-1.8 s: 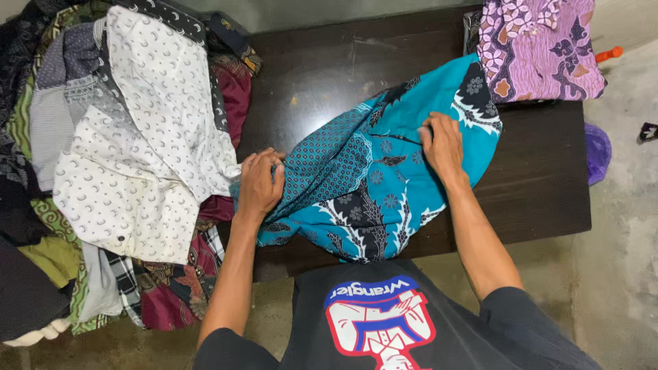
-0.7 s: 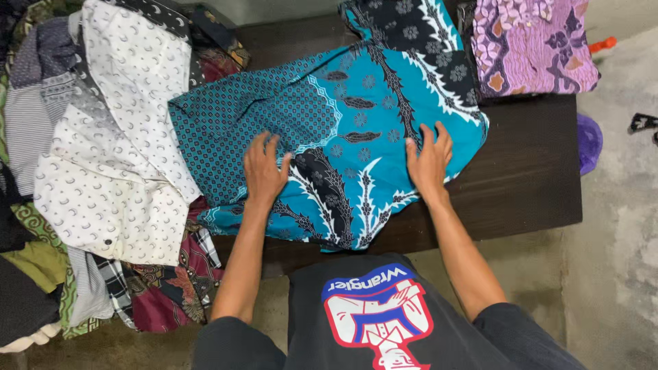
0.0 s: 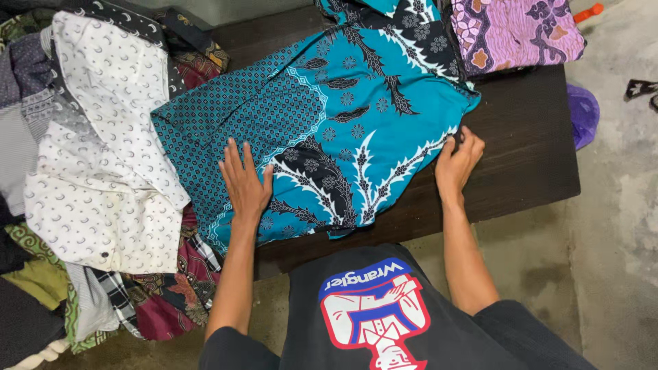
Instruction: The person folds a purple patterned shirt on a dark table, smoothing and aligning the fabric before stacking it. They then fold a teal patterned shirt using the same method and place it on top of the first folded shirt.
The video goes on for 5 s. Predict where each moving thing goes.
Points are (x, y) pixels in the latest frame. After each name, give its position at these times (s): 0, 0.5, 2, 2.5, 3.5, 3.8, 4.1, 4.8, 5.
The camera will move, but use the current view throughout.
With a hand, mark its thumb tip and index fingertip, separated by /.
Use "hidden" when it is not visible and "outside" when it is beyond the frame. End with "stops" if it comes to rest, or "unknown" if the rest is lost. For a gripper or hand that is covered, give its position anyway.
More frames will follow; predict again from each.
teal patterned batik shirt: (324, 125) (326, 120) (334, 129) (341, 135) (336, 142) (344, 150) (346, 146) (342, 130) (346, 135)
left hand: (270, 164)/(243, 142) (280, 168)/(257, 146) (302, 224)/(275, 195) (294, 246)/(281, 228) (264, 256)/(260, 249) (253, 269)/(252, 258) (225, 250)/(227, 244) (218, 213)/(208, 211) (220, 218)/(211, 224)
right hand: (444, 136)/(457, 124) (427, 133)/(425, 125) (463, 186)/(460, 180) (469, 204)/(462, 197) (473, 209)/(469, 205) (478, 219)/(480, 213) (501, 177)/(496, 157) (452, 147)/(465, 131) (454, 153)/(467, 143)

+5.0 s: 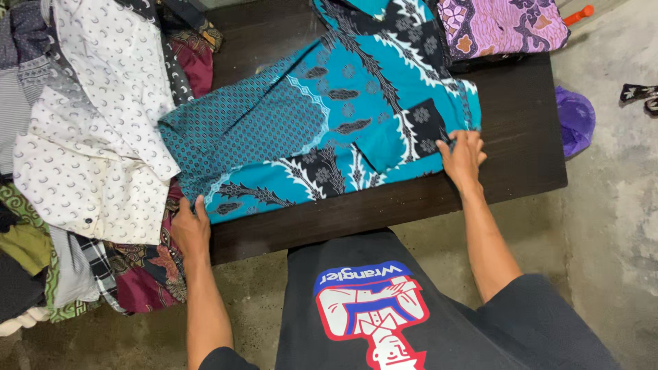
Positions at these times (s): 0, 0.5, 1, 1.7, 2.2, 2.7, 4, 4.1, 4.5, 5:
teal patterned batik shirt: (331, 121) (338, 126) (340, 127) (345, 130) (345, 128) (341, 125) (342, 127) stops
left hand: (202, 198)/(193, 204) (220, 194)/(195, 185) (227, 191)/(215, 178) (222, 185)/(215, 182) (221, 179)/(213, 175) (214, 171)/(196, 173) (232, 148)/(212, 133) (262, 168)/(251, 151) (264, 175)/(250, 158) (310, 193)/(298, 164)
right hand: (438, 145)/(451, 136) (429, 149)/(451, 132) (449, 105)/(446, 106) (443, 131)/(454, 129) (450, 123)/(459, 123) (455, 128)/(464, 132) (436, 141)/(448, 123) (431, 140)/(440, 122) (409, 112)/(403, 113) (380, 167)/(394, 139)

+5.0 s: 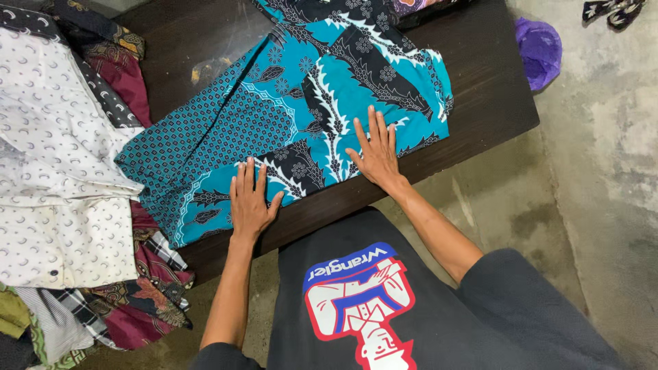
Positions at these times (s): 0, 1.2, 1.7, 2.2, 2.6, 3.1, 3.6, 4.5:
left hand: (282, 191)/(262, 165) (259, 205)/(221, 189) (208, 220)/(165, 220) (244, 196)/(204, 180) (283, 191)/(255, 169) (304, 184)/(280, 158) (238, 215)/(197, 199) (331, 116)/(300, 95)
right hand: (347, 149)/(355, 118) (328, 169)/(330, 136) (328, 171)/(331, 137) (363, 153)/(374, 118) (354, 159)/(360, 125) (353, 162)/(357, 128) (408, 127)/(421, 101) (395, 140)/(407, 112)

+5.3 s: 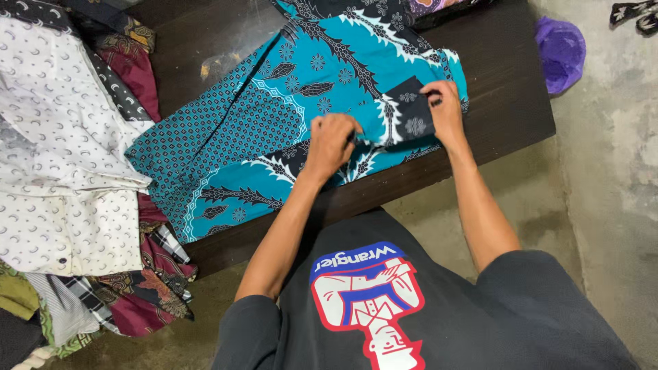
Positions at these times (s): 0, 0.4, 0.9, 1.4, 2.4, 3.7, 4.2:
teal patterned batik shirt: (306, 123) (306, 125) (306, 123) (307, 128) (311, 130) (331, 153) (328, 151)
left hand: (350, 139)/(357, 128) (362, 160)/(364, 153) (362, 167)/(364, 162) (371, 146)/(370, 121) (285, 188)/(252, 161) (191, 172)/(165, 166) (183, 175)/(174, 175)
right hand: (420, 101)/(425, 91) (416, 127)/(426, 118) (419, 128)/(427, 124) (387, 123)/(393, 98) (387, 128)/(405, 98) (352, 34)/(360, 18) (345, 22)/(356, 8)

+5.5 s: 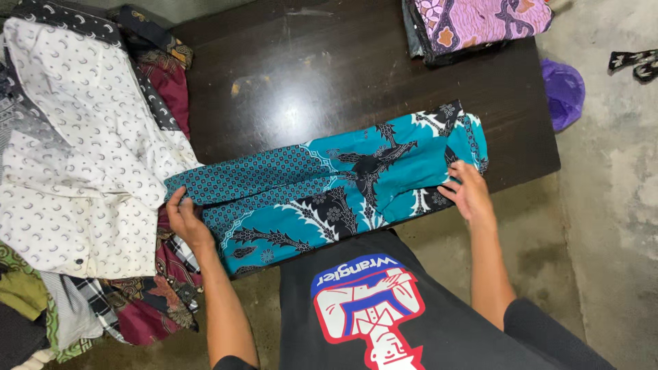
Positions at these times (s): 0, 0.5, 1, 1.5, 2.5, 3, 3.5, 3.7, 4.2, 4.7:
left hand: (188, 199)/(182, 191) (182, 199)/(168, 198) (178, 192)/(163, 195) (176, 185)/(158, 184) (174, 185)/(157, 182) (174, 186)/(164, 183) (172, 187)/(163, 187) (201, 183)/(186, 182) (306, 176)/(302, 169) (261, 159)/(252, 152)
right hand: (461, 164)/(455, 163) (440, 123)/(445, 131) (433, 109)/(432, 111) (437, 128)/(438, 132) (436, 174)/(444, 160) (446, 188)/(443, 163) (445, 181)/(443, 170) (422, 176)/(431, 163) (373, 181)/(374, 177) (392, 119)/(383, 107)

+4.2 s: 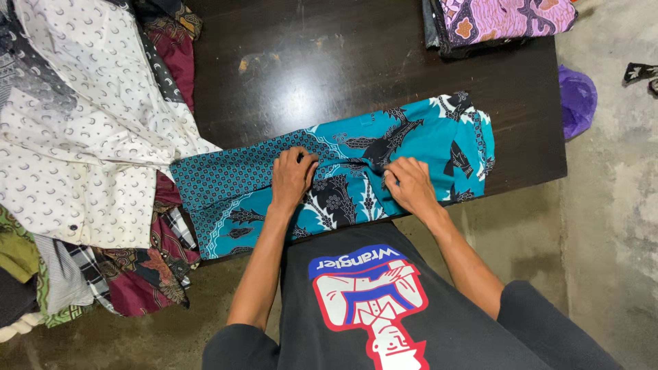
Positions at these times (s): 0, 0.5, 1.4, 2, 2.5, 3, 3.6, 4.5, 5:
teal patterned batik shirt: (335, 177) (337, 176) (340, 163) (342, 161) (344, 161) (345, 160) (335, 157) (340, 162) (342, 168)
left hand: (317, 164)/(314, 156) (274, 142)/(265, 135) (291, 141)/(271, 114) (301, 143)/(283, 113) (354, 132)/(340, 100) (246, 158)/(216, 131) (358, 152)/(370, 137) (393, 134)/(390, 137) (388, 126)/(376, 130)
right hand: (386, 175)/(387, 171) (410, 113)/(402, 100) (386, 116)/(402, 85) (412, 104)/(433, 77) (383, 115)/(396, 83) (402, 105)/(417, 75) (415, 150)/(424, 128) (436, 169)/(437, 136) (443, 123)/(451, 124)

